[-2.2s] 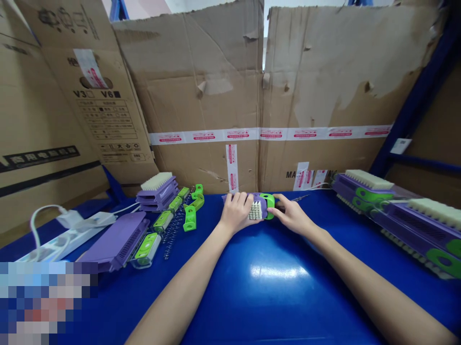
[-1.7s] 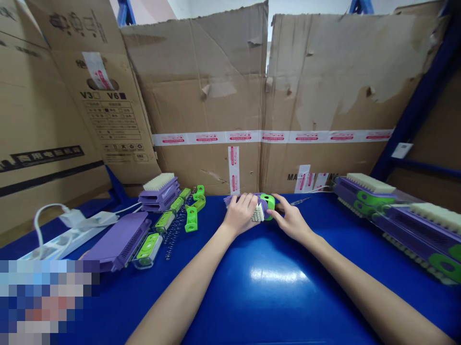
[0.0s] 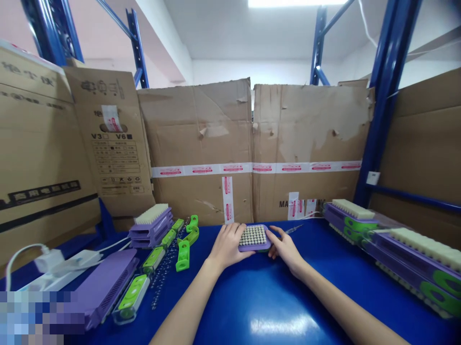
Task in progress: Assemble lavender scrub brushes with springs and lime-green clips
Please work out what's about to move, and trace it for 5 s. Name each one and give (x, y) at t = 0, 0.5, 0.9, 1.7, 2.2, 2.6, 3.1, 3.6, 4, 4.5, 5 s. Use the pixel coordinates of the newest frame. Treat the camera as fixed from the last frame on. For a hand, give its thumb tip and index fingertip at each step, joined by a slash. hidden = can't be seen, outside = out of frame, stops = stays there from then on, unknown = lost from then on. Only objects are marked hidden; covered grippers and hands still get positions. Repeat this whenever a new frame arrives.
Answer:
lavender scrub brush: (251, 239) (247, 239) (247, 241) (247, 230) stops
clear case with white roller: (133, 300) (133, 300) (133, 300) (133, 300) (137, 294) (141, 289) (213, 252) (221, 241) (218, 241) (218, 240) (219, 235)
flat lime-green clip plate: (132, 292) (132, 292) (132, 292) (132, 292) (137, 288) (141, 284) (213, 246) (218, 240) (216, 241) (217, 238) (218, 235)
left hand: (252, 252)/(247, 227) (250, 245)/(239, 224) (252, 239)/(244, 226) (238, 238)/(233, 230) (144, 283)/(136, 297) (139, 291)/(131, 298) (214, 250)/(211, 244) (222, 240)/(218, 240) (219, 240)/(216, 237) (211, 245)/(213, 242) (214, 242)/(218, 241)
right hand: (266, 230)/(268, 226) (267, 236)/(268, 229) (264, 237)/(264, 227) (261, 248)/(257, 233) stops

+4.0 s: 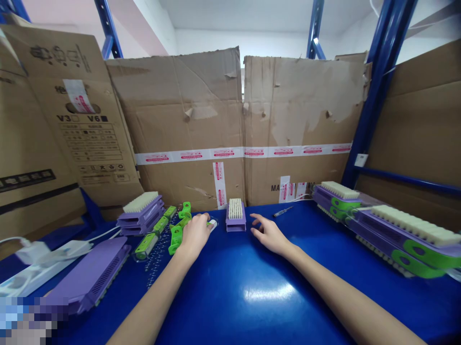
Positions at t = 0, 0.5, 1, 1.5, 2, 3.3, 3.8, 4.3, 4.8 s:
flat lime-green clip plate: (209, 225) (210, 222) (211, 219) (236, 247) (237, 247) (242, 245) (244, 235) (247, 228) (248, 233)
metal coil spring: (152, 275) (152, 275) (152, 275) (152, 275) (149, 276) (260, 204) (261, 210) (264, 210) (264, 214)
left hand: (211, 224)/(208, 221) (203, 229)/(206, 226) (206, 226)/(210, 225) (233, 249)/(229, 247) (155, 272)/(144, 281) (244, 244)/(241, 238) (245, 238)/(247, 234) (250, 228)/(251, 231) (252, 226)/(251, 228)
right hand: (253, 229)/(249, 215) (253, 229)/(249, 216) (253, 229)/(248, 216) (253, 230)/(248, 216) (252, 230)/(247, 217) (256, 217)/(254, 212) (256, 214)/(251, 215) (255, 219)/(255, 215) (260, 209)/(251, 215)

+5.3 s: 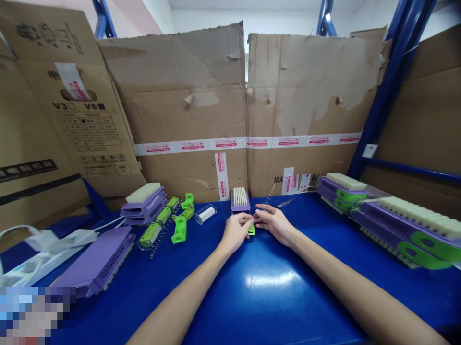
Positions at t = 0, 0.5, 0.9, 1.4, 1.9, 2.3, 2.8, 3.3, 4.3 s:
flat lime-green clip plate: (250, 228) (252, 229) (247, 228) (250, 226) (247, 230) (247, 228) (247, 227) (246, 225) (246, 217)
metal coil spring: (267, 202) (268, 205) (273, 206) stops
left hand: (256, 219)/(255, 221) (257, 220)/(257, 220) (256, 222)/(254, 223) (257, 217)/(254, 217) (259, 220)/(253, 218) (258, 219)/(253, 219) (257, 218)/(253, 216) (255, 215)/(253, 216) (248, 215)/(247, 204)

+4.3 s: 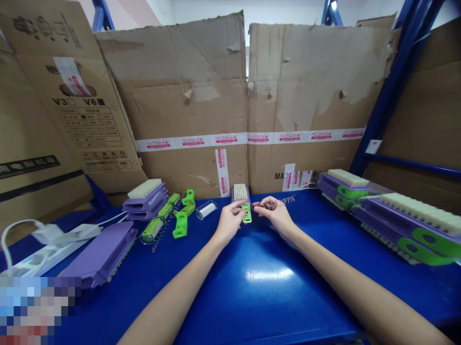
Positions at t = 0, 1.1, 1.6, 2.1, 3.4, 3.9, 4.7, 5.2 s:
flat lime-green clip plate: (246, 213) (248, 214) (248, 213) (249, 214) (244, 209) (244, 207) (253, 224) (247, 217)
metal coil spring: (277, 203) (274, 205) (279, 201) (276, 203) (272, 205) (270, 208) (268, 210) (266, 211)
left hand: (249, 211)/(247, 200) (257, 212)/(253, 212) (255, 209)/(255, 212) (259, 212)/(255, 211) (248, 213)/(251, 209) (248, 216)/(246, 198) (247, 216)/(248, 206) (247, 217)/(244, 206)
right hand: (253, 208)/(261, 206) (252, 209)/(260, 208) (259, 204)/(265, 204) (254, 208)/(262, 207) (251, 212)/(259, 209) (250, 214)/(258, 210) (250, 215)/(256, 212) (249, 216)/(255, 213)

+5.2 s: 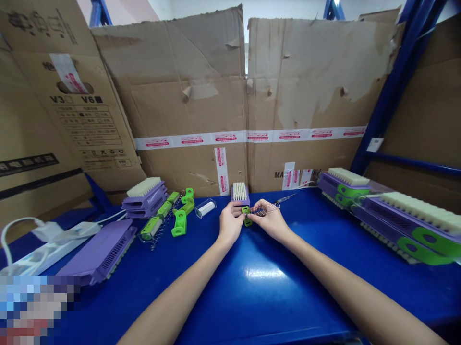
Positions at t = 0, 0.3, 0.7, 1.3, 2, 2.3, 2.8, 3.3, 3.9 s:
metal coil spring: (265, 209) (263, 210) (261, 210) (262, 216) (264, 218) (262, 216) (263, 208) (262, 219) (265, 232)
left hand: (246, 215)/(243, 204) (243, 215)/(243, 203) (245, 216)/(245, 205) (250, 217)/(249, 209) (249, 217)/(248, 209) (251, 223)/(250, 210) (252, 220)/(249, 210) (253, 224)/(252, 211) (261, 226)/(254, 214)
right hand: (248, 214)/(254, 212) (247, 216)/(253, 213) (249, 219)/(249, 212) (249, 219)/(247, 216) (249, 221)/(244, 215) (249, 219)/(247, 216) (249, 220)/(249, 216) (248, 223)/(251, 219) (246, 225)/(254, 221)

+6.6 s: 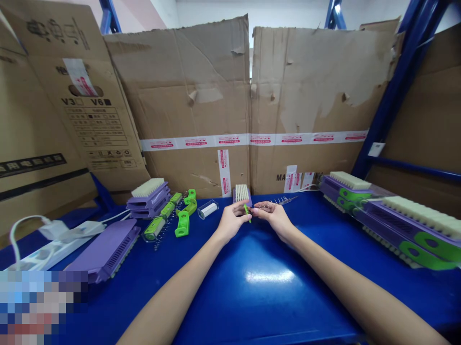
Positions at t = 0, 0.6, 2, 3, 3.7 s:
flat lime-green clip plate: (246, 210) (247, 218) (261, 207) (268, 204) (282, 203)
metal coil spring: (271, 206) (259, 196) (255, 200) (257, 204) (265, 206)
left hand: (254, 217)/(250, 201) (257, 223)/(249, 219) (237, 213)/(237, 209) (224, 210)/(223, 205) (235, 215)/(243, 210)
right hand: (253, 211)/(255, 206) (252, 211)/(253, 208) (257, 208)/(259, 199) (265, 202)/(265, 194) (279, 201)/(279, 197)

